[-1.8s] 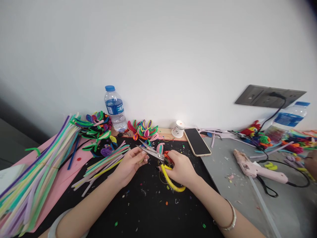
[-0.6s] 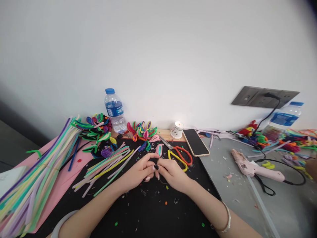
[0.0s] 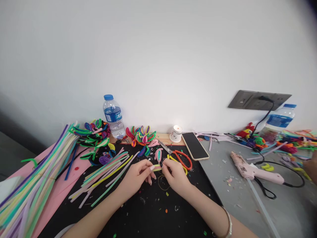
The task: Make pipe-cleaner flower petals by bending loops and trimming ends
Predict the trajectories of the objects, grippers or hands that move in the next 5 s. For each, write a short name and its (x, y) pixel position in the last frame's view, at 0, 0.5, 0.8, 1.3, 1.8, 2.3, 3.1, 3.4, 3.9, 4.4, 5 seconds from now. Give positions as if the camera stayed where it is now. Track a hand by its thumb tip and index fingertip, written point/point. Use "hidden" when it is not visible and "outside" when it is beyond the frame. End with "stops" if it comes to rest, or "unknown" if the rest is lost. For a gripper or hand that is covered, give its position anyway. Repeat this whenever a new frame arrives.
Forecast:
pink and yellow pipe-cleaner petal: (156, 168) (155, 168) (155, 169) (155, 170) (156, 172) (153, 172) (150, 171) (154, 164) (164, 162) stops
lavender pipe cleaner: (124, 169) (124, 169) (124, 169) (124, 169) (124, 169) (124, 169) (124, 169) (128, 165) (133, 159) (135, 158) (138, 157)
mint green pipe cleaner: (112, 186) (112, 186) (112, 186) (112, 186) (112, 186) (112, 186) (112, 186) hidden hidden hidden (139, 170)
left hand: (154, 166)/(155, 172) (153, 166)/(153, 174) (153, 169)/(149, 180) (151, 167)/(143, 178) (152, 168)/(143, 178) (149, 169)/(142, 177) (147, 162)/(142, 174) (144, 159)/(139, 173) (130, 157)/(127, 160) unknown
right hand: (164, 165)/(166, 174) (164, 166)/(165, 174) (163, 166)/(167, 174) (162, 168)/(167, 176) (161, 169)/(166, 178) (159, 171)/(166, 179) (157, 175)/(161, 184) (163, 165)/(166, 174) (168, 157)/(170, 166) (169, 158)/(170, 168) (166, 162)/(167, 171)

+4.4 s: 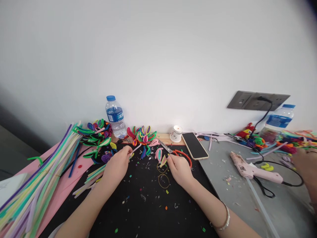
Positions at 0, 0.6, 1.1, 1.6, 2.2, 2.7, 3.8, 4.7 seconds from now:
lavender pipe cleaner: (136, 156) (139, 155) (145, 161) (151, 162) (137, 158) (148, 159) (151, 178) (143, 199)
mint green pipe cleaner: hidden (139, 167) (146, 166) (152, 171) (146, 169) (149, 170) (149, 181) (144, 201)
right hand: (169, 157)/(170, 166) (166, 161)/(167, 169) (162, 164)/(163, 170) (162, 165)/(161, 171) (167, 159)/(167, 165) (165, 161)/(165, 166) (162, 162)/(164, 166) (160, 168)/(162, 175)

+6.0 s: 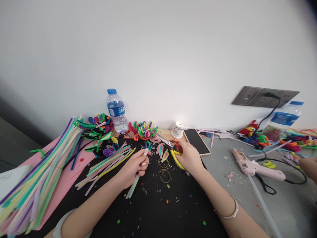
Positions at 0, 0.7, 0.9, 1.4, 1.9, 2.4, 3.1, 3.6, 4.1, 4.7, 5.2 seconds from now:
scissors with red and yellow handles: (174, 147) (178, 148) (172, 151) (166, 156) (167, 158) (167, 158) (179, 147) (177, 150) stops
lavender pipe cleaner: (136, 176) (136, 176) (136, 176) (135, 177) (134, 178) (134, 178) (136, 175) (151, 173) (154, 162) (149, 155) (156, 166)
mint green pipe cleaner: (137, 177) (137, 177) (137, 177) (136, 178) (136, 178) (135, 179) (137, 175) (153, 175) (158, 161) (159, 156) (158, 153)
left hand: (149, 153)/(151, 155) (149, 153)/(150, 157) (149, 152)/(150, 157) (148, 152)/(149, 157) (149, 153)/(150, 158) (149, 154)/(150, 159) (150, 153)/(151, 159) (150, 151)/(150, 156) (152, 155)/(153, 160) (147, 149)/(149, 153) (155, 160)/(158, 157)
right hand: (175, 151)/(176, 148) (173, 150)/(179, 152) (170, 155)/(176, 152) (170, 158)/(170, 152) (168, 161)/(170, 154) (170, 161)/(171, 157) (178, 151)/(184, 153) (160, 165)/(162, 170) (161, 163)/(162, 171) (161, 164)/(160, 160) (160, 162)/(160, 163)

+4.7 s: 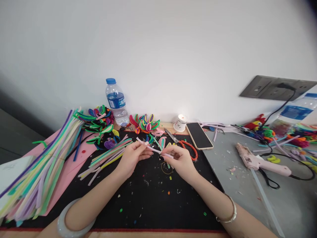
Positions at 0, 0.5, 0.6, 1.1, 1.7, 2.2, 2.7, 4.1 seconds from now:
lavender pipe cleaner: (151, 148) (158, 159) (158, 160) (159, 162) (159, 159) (157, 152) (157, 151) (139, 138)
mint green pipe cleaner: (161, 149) (159, 146) (160, 146) (159, 145) (159, 144) (160, 148) (159, 146) (152, 145)
left hand: (149, 142)/(150, 146) (157, 153)/(160, 150) (157, 156)/(161, 152) (158, 159)/(155, 169) (159, 159)/(164, 154) (153, 152)/(159, 145) (153, 149)/(156, 146) (142, 137)/(146, 137)
right hand: (163, 157)/(162, 153) (162, 155)/(162, 156) (164, 151)/(164, 154) (161, 156)/(163, 157) (165, 149)/(169, 153) (167, 148)/(170, 153) (167, 151)/(169, 157) (168, 152)/(161, 150)

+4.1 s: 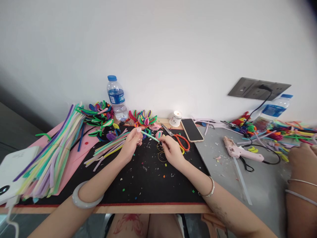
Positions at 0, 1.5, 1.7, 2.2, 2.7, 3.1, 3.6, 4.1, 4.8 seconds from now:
lavender pipe cleaner: (139, 130) hidden hidden hidden hidden hidden hidden hidden (151, 142)
mint green pipe cleaner: (150, 136) (153, 150) (154, 151) (157, 152) (160, 147) (160, 146) (159, 141) stops
right hand: (164, 143)/(158, 141) (158, 147)/(159, 145) (157, 148)/(156, 145) (160, 143)/(161, 147) (164, 138)/(166, 141) (164, 138)/(165, 141) (167, 136)/(165, 137) (165, 137)/(167, 140) (167, 137)/(168, 141)

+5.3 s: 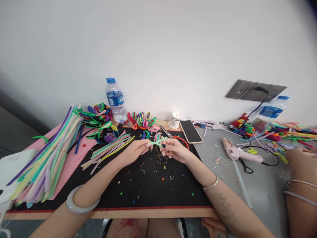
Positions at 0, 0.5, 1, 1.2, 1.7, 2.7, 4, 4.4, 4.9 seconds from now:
lavender pipe cleaner: (149, 144) (147, 141) (149, 145) (150, 148) (152, 152) (153, 157) (152, 150) (153, 154) (155, 154)
mint green pipe cleaner: (158, 142) (155, 143) (157, 146) (158, 150) (161, 150) (159, 155) (163, 151) (163, 149) (161, 152)
left hand: (150, 143)/(151, 151) (148, 140)/(147, 148) (151, 144)/(149, 153) (152, 147)/(150, 157) (155, 151)/(154, 157) (156, 156)/(151, 161) (154, 149)/(152, 154) (156, 153)/(153, 159) (155, 153)/(151, 162)
right hand: (164, 146)/(162, 149) (158, 149)/(159, 153) (165, 139)/(159, 141) (156, 152)/(154, 148) (158, 152)/(158, 153) (154, 153)/(158, 159) (158, 150)/(155, 145) (158, 151)/(158, 157) (156, 150)/(160, 158)

